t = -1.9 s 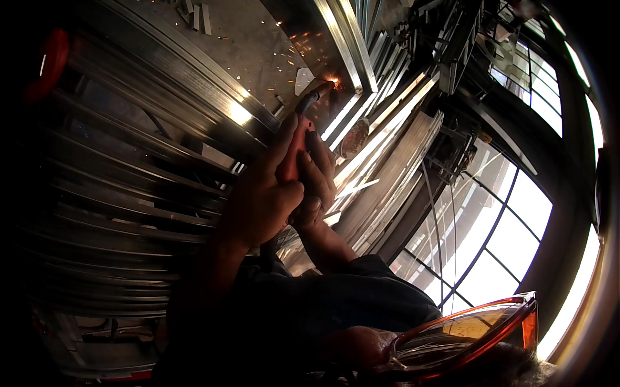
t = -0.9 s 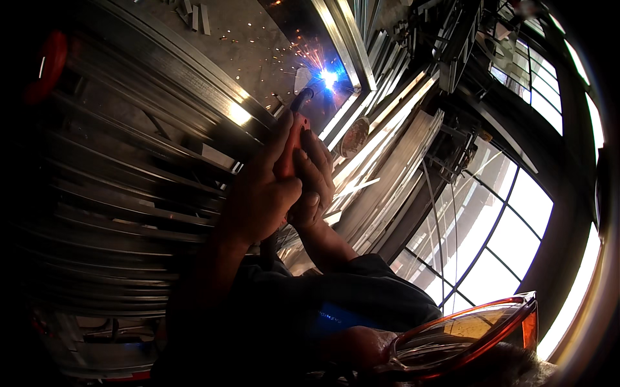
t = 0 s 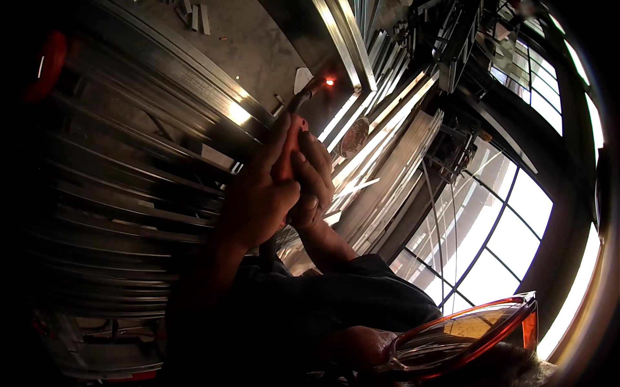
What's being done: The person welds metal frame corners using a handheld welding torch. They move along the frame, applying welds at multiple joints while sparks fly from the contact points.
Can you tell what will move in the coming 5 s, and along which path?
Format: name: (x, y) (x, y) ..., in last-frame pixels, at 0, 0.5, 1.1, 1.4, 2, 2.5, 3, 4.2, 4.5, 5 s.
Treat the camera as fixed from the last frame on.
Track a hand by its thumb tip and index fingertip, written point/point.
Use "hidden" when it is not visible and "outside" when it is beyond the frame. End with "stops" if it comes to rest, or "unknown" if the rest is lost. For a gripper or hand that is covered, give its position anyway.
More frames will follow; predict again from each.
red-handled welding torch: (290, 146) (290, 146) (291, 146) (291, 145) (292, 145) (293, 145) (293, 145) (287, 147) (286, 152) (196, 183)
left hand: (293, 188)/(282, 116) (294, 187)/(285, 116) (292, 186)/(287, 114) (295, 186)/(285, 116) (291, 185)/(288, 112) (291, 185)/(289, 112) (293, 185)/(290, 111) (293, 187)/(287, 117) (289, 189)/(279, 116) (238, 259)/(143, 142)

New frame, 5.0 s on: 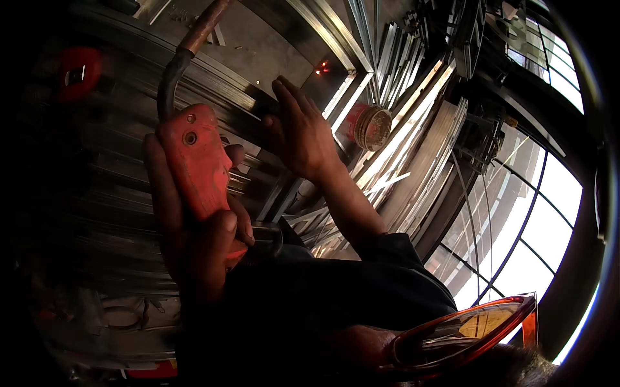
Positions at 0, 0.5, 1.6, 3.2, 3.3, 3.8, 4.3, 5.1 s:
red-handled welding torch: (197, 160) (232, 123) (288, 130) (295, 123) (295, 122) (296, 123) (292, 126) (292, 126)
left hand: (229, 223)/(157, 133) (242, 181)/(198, 77) (288, 155)/(282, 103) (293, 153)/(290, 101) (294, 152)/(287, 97) (294, 151)/(288, 96) (291, 158)/(285, 103) (290, 159)/(284, 98)
right hand: (263, 119)/(283, 81) (222, 142)/(240, 119) (293, 143)/(307, 112) (302, 135)/(312, 108) (302, 135)/(313, 108) (303, 134)/(314, 107) (298, 138)/(311, 110) unknown

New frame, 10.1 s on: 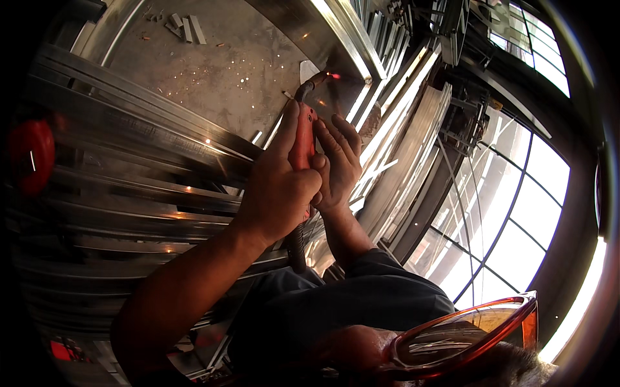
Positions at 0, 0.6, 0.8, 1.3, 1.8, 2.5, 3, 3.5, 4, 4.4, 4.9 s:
red-handled welding torch: (303, 139) (305, 132) (304, 139) (303, 139) (306, 139) (308, 130) (303, 137) (300, 133) (294, 133) (293, 134) (301, 127)
left hand: (310, 179)/(295, 113) (309, 172)/(291, 103) (310, 178)/(292, 111) (310, 176)/(290, 105) (313, 176)/(297, 116) (310, 173)/(292, 100) (310, 173)/(292, 106) (310, 166)/(296, 104) (304, 171)/(286, 108) (302, 173)/(279, 105) (309, 159)/(291, 102)

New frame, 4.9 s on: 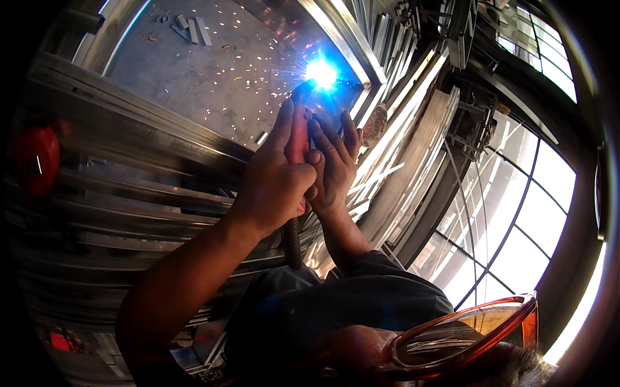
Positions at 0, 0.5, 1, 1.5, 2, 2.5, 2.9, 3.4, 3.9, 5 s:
red-handled welding torch: (298, 136) (291, 144) (296, 152) (305, 143) (302, 150) (305, 150) (304, 155) (300, 156) (307, 148) (306, 152)
left hand: (305, 172)/(289, 110) (305, 181)/(285, 113) (304, 193)/(285, 117) (311, 185)/(298, 120) (307, 194)/(292, 122) (310, 195)/(292, 118) (305, 199)/(286, 119) (304, 203)/(284, 123) (309, 192)/(293, 120) (308, 196)/(288, 118)
right hand: (309, 150)/(310, 121) (303, 157)/(305, 127) (308, 165)/(312, 134) (317, 159)/(319, 129) (314, 164)/(316, 135) (314, 164)/(319, 135) (313, 169)/(318, 138) (309, 171)/(315, 140) (315, 162)/(321, 133) (315, 166)/(320, 136)

